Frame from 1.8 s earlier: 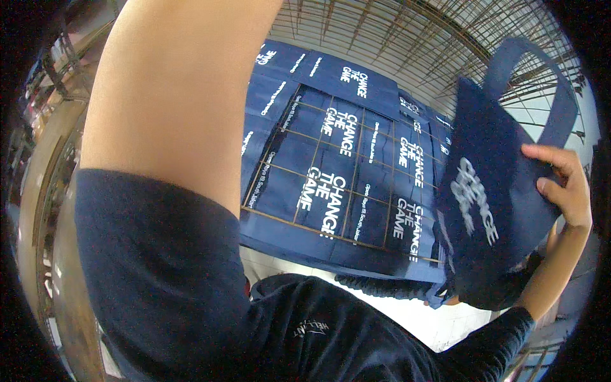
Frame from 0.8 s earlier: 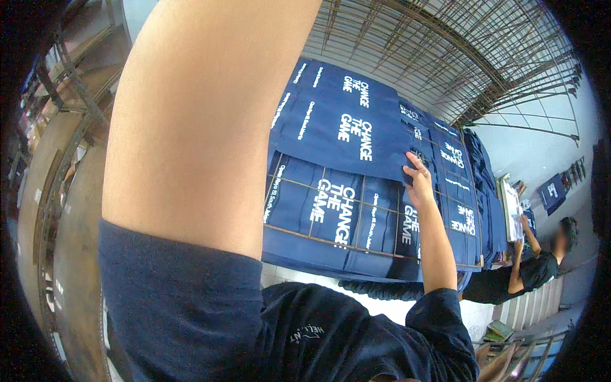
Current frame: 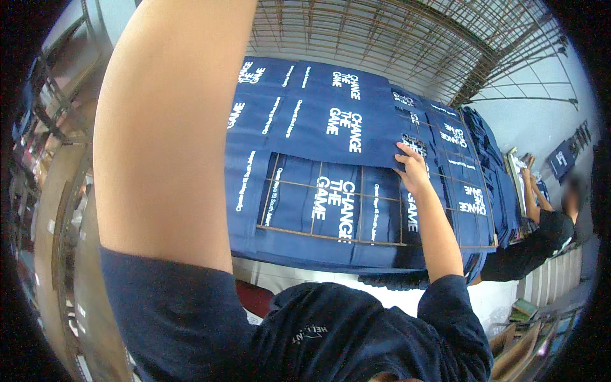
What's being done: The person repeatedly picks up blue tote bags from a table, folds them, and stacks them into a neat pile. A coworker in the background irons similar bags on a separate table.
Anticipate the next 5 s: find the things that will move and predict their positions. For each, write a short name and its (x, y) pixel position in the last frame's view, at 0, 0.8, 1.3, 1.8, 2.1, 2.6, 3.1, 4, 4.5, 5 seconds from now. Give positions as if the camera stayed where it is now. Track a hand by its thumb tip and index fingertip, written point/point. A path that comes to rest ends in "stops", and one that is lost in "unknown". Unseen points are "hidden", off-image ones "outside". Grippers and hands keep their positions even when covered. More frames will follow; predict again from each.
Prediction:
navy printed tote bag: hidden hidden hidden hidden (503, 192) (492, 195) (522, 215) (433, 161) (327, 198) (325, 200)
hinged wire drying rack shelf: (391, 29) (370, 20) (368, 22) (412, 19) (430, 19) (436, 20) (463, 58) (339, 32) (378, 36) (376, 45)
right hand: (397, 157)/(396, 143) (395, 157)/(393, 143) (423, 164)/(427, 152) (512, 247)/(505, 244) (500, 242)/(485, 243) (487, 224)/(484, 225) (540, 220)/(539, 218) (550, 160)/(549, 148) (406, 231)/(410, 227) (404, 237)/(408, 234)

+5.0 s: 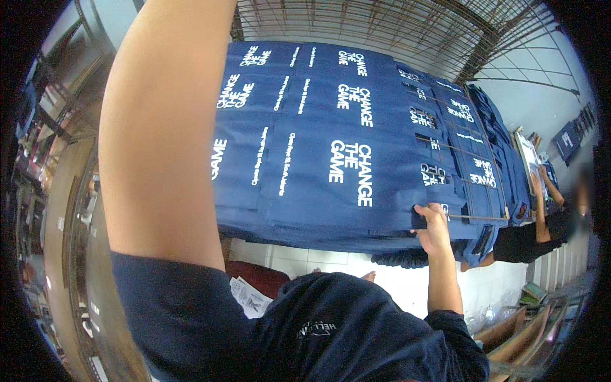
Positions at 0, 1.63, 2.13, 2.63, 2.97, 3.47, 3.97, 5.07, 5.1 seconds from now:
navy printed tote bag: hidden hidden hidden (523, 165) (522, 168) (516, 166) (512, 180) (532, 144) (524, 136)
hinged wire drying rack shelf: (382, 19) hidden hidden outside outside outside (440, 14) (474, 14) (476, 15)
right hand: (419, 206)/(423, 203) (424, 222)/(445, 213) (502, 243)/(510, 243) (512, 226)/(499, 225) (510, 195)/(505, 198) (506, 191)/(502, 192) (507, 206)/(505, 204) (577, 131)/(561, 99) (569, 119)/(557, 94)

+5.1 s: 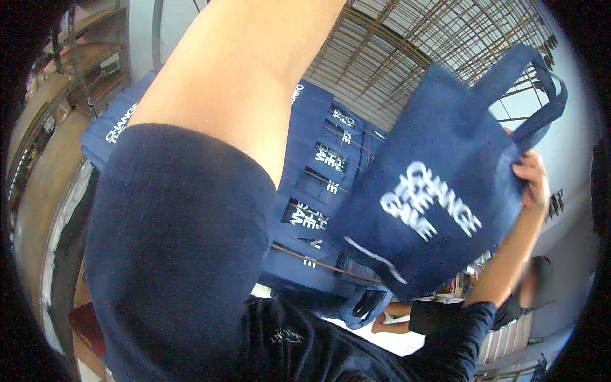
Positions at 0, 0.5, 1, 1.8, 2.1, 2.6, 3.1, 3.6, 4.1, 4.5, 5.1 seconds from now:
navy printed tote bag: (434, 186) (349, 114) (340, 117) stops
navy printed tote bag: hidden hidden hidden hidden hidden hidden (448, 235) (435, 242) (499, 248) (458, 191) (334, 156)
hinged wire drying rack shelf: (406, 43) (397, 30) (383, 33) (383, 19) (377, 20) (370, 22) (379, 30) (378, 37) (364, 38) (348, 40) (352, 35)
right hand: (514, 175)/(502, 145) (390, 150)/(391, 150) (381, 145)/(382, 145) (379, 146)/(378, 145) (377, 144)/(378, 144) (422, 166)/(419, 168) (437, 279)/(420, 275) (429, 270)/(429, 270) (517, 239)/(519, 236) (506, 176)/(496, 150) (392, 192)/(395, 193)

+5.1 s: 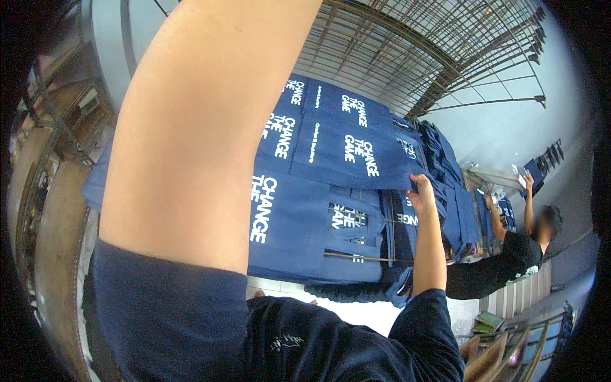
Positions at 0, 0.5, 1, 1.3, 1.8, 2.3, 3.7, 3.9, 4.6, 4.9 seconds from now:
navy printed tote bag: hidden hidden hidden hidden hidden hidden (522, 222) (522, 222) (500, 222) (536, 231)
hinged wire drying rack shelf: (367, 35) (372, 30) (363, 29) (357, 28) (361, 28) (371, 23) (383, 15) (379, 20) (387, 61) (381, 65)
right hand: (413, 176)/(416, 176) (408, 184)/(409, 182) (407, 184)/(404, 185) (426, 189)/(424, 191) (431, 185)/(432, 187) (433, 187)/(442, 186) (466, 251)/(451, 249) (470, 248)/(453, 243) (509, 212)/(507, 210) (529, 211)/(524, 187)

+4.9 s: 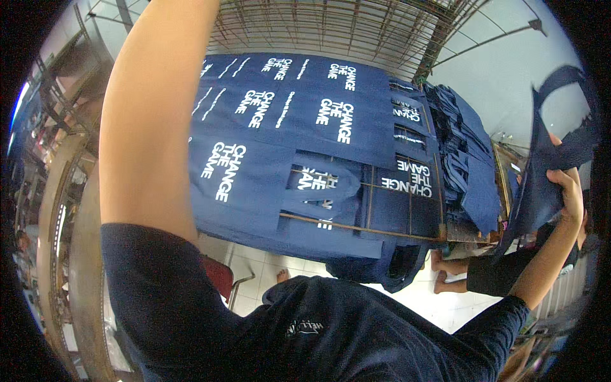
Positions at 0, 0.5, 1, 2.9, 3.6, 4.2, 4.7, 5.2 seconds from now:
navy printed tote bag: (539, 181) (414, 144) (285, 188) (308, 188) stops
hinged wire drying rack shelf: (315, 19) (282, 21) hidden (269, 6) outside (332, 0) (337, 0) outside
right hand: (553, 175)/(546, 142) (573, 179)/(565, 166) (396, 224)/(406, 197) (461, 273)/(460, 270) (450, 116)/(449, 119) (416, 103)/(421, 107) (420, 86)/(419, 92) (412, 86)/(417, 87)

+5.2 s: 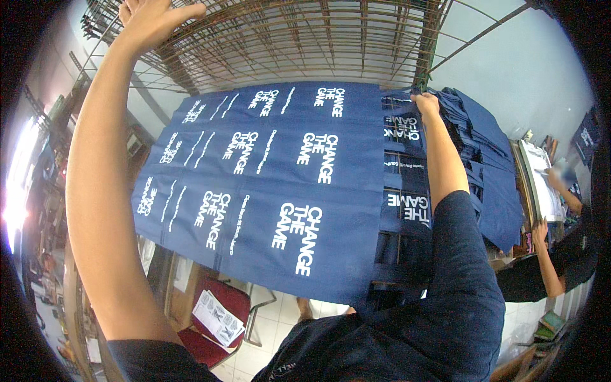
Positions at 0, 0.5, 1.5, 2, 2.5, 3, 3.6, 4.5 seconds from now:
hinged wire drying rack shelf: (282, 29) (275, 32) (278, 46) (285, 24) (292, 6) outside outside outside
left hand: (192, 14)/outside (192, 17)/outside (199, 9)/outside outside outside (186, 0)/(162, 6) outside outside/(154, 3)
right hand: (410, 96)/(416, 96) (416, 105)/(419, 99) (419, 100)/(419, 84) (522, 233)/(523, 227) (401, 329)/(404, 326) (416, 291)/(420, 287) (410, 299)/(416, 297) (403, 304)/(408, 301)

